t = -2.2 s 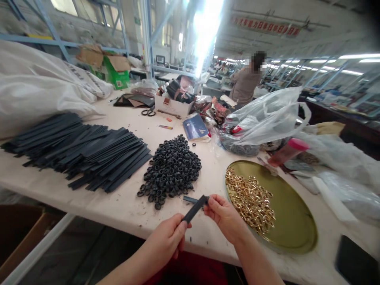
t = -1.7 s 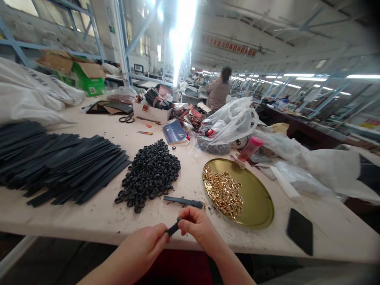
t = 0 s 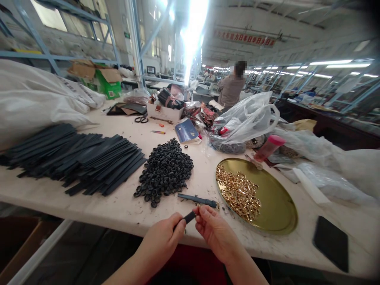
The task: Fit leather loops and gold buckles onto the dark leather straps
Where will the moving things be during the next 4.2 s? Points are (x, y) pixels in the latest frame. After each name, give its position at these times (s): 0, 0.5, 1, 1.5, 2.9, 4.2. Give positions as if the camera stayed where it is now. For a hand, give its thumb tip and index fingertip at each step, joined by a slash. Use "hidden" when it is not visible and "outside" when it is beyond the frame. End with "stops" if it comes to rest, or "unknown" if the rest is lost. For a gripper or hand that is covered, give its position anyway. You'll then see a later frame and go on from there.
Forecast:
dark leather strap: (188, 218) (184, 229) (187, 223) (189, 216) (175, 200) (181, 219)
gold buckle: (198, 210) (188, 222) (190, 216) (186, 217) hidden (183, 216)
dark leather loop: hidden hidden hidden hidden (188, 179) (186, 217)
left hand: (186, 219)/(186, 229) (188, 231)/(190, 240) (187, 227)/(186, 239) (188, 219)/(187, 229) (179, 200)/(179, 207) (181, 220)/(185, 213)
right hand: (200, 210)/(200, 212) (191, 221)/(192, 221) (194, 216)/(195, 217) (192, 212)/(190, 219) (191, 179)/(188, 178) (191, 211)/(190, 203)

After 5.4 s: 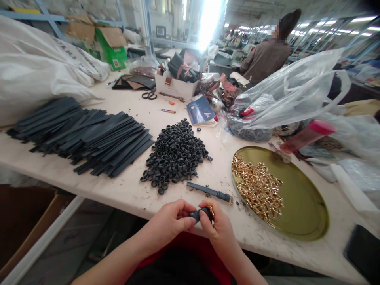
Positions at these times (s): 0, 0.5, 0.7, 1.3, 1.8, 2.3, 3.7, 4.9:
dark leather strap: (194, 215) (196, 227) (197, 237) (195, 236) (192, 226) (192, 226) (202, 195) (200, 193)
gold buckle: (211, 214) (214, 217) (215, 224) (214, 222) (212, 216) (213, 222) hidden hidden
dark leather loop: (198, 215) (203, 228) (203, 237) (200, 237) (198, 225) (196, 227) hidden hidden
left hand: (195, 223)/(198, 217) (202, 239)/(206, 228) (199, 250)/(202, 251) (198, 247)/(198, 259) (195, 236)/(196, 244) (199, 233)/(195, 242) (135, 154)/(135, 154) (189, 203)/(192, 213)
right hand: (200, 214)/(201, 208) (210, 219)/(206, 220) (210, 228)/(205, 227) (208, 228)/(204, 227) (205, 217)/(201, 218) (200, 226)/(200, 221) (208, 202)/(211, 188) (211, 185)/(202, 189)

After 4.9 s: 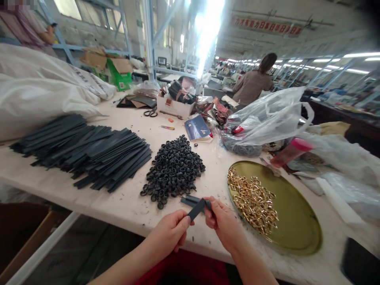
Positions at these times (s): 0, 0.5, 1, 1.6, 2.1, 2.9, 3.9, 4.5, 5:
dark leather strap: (195, 211) (197, 237) (194, 217) (198, 214) (196, 228) (192, 210) (192, 228) (197, 242) (194, 243)
gold buckle: hidden hidden hidden hidden hidden (218, 196) (199, 221) (193, 242) (193, 241)
dark leather loop: (208, 204) (203, 232) hidden hidden hidden hidden hidden hidden hidden
left hand: (190, 216)/(192, 226) (197, 239)/(194, 254) (194, 220)/(195, 225) (202, 214)/(198, 226) (199, 230)/(195, 242) (200, 215)/(198, 222) (194, 230)/(192, 241) (201, 250)/(195, 257) (197, 247)/(193, 260)
right hand: (210, 197)/(201, 202) (203, 228)/(196, 226) (205, 216)/(203, 220) (236, 187)/(235, 185) (235, 189)/(236, 187) (218, 196)/(216, 198) (203, 221)/(201, 216) (202, 235)/(198, 244) (199, 243)/(200, 245)

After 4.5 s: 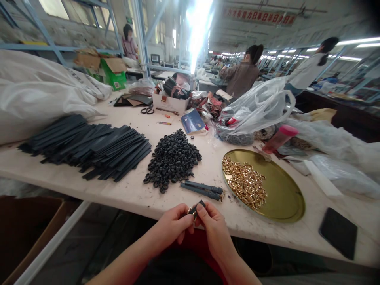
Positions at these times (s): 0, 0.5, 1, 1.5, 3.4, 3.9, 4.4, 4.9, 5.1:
dark leather strap: (194, 211) (192, 213) (193, 208) (191, 202) hidden hidden (188, 204) (191, 221) (193, 228)
gold buckle: (191, 211) (190, 211) (191, 206) (190, 200) hidden hidden hidden hidden hidden
dark leather loop: hidden hidden hidden hidden hidden hidden (193, 203) (195, 221) (196, 220)
left hand: (196, 215)/(193, 221) (194, 215)/(191, 225) (193, 208)/(191, 217) (190, 204)/(188, 210) unknown
right hand: (198, 205)/(195, 213) (196, 213)/(197, 214) (196, 204)/(198, 209) (195, 201)/(196, 202) unknown

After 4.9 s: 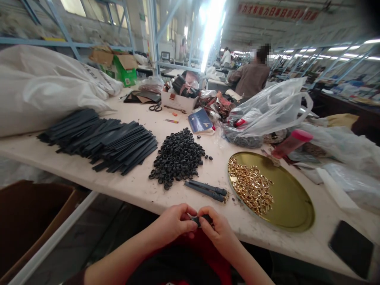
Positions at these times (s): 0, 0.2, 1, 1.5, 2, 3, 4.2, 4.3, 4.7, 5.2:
dark leather strap: (194, 219) (195, 226) (197, 216) (194, 195) (195, 186) (192, 185) stops
dark leather strap: hidden hidden hidden hidden (152, 146) (194, 185) (198, 186) (198, 185) (205, 185) (199, 204)
gold buckle: hidden hidden hidden hidden hidden hidden hidden hidden (220, 180) (201, 202)
left hand: (196, 226)/(198, 218) (197, 234)/(200, 224) (198, 218)/(195, 229) (169, 167)/(169, 167) (150, 152)/(150, 154) (191, 186)/(191, 190) (198, 186)/(196, 196) (199, 187)/(197, 197) (204, 188)/(204, 197) (201, 207)/(203, 217)
right hand: (200, 219)/(198, 221) (200, 228)/(196, 230) (203, 215)/(198, 214) (203, 197)/(206, 183) (211, 182)/(212, 172) (207, 172)/(206, 174) (235, 172)/(232, 170) (234, 172)/(234, 171) (222, 177)/(222, 178) (205, 200)/(202, 199)

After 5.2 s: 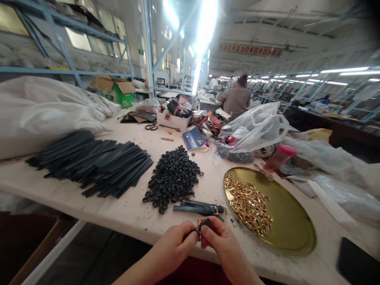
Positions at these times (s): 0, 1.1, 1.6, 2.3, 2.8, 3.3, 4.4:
dark leather strap: (196, 230) (190, 232) (188, 220) (186, 199) (189, 215) (190, 221) (189, 222)
gold buckle: (199, 227) (190, 229) (186, 220) (182, 201) hidden hidden (188, 222)
dark leather loop: hidden hidden hidden (195, 195) (196, 208) (192, 217) hidden
left hand: (198, 234)/(201, 245) (194, 234)/(189, 244) (190, 222)/(191, 223) (188, 199)/(187, 206) (191, 217)/(188, 225) (191, 223)/(187, 233) (186, 225)/(190, 216)
right hand: (203, 225)/(200, 223) (197, 235)/(196, 234) (202, 195)/(198, 205) (197, 190)/(197, 195) (199, 209)/(197, 208) (196, 215)/(196, 215) (193, 218)/(192, 220)

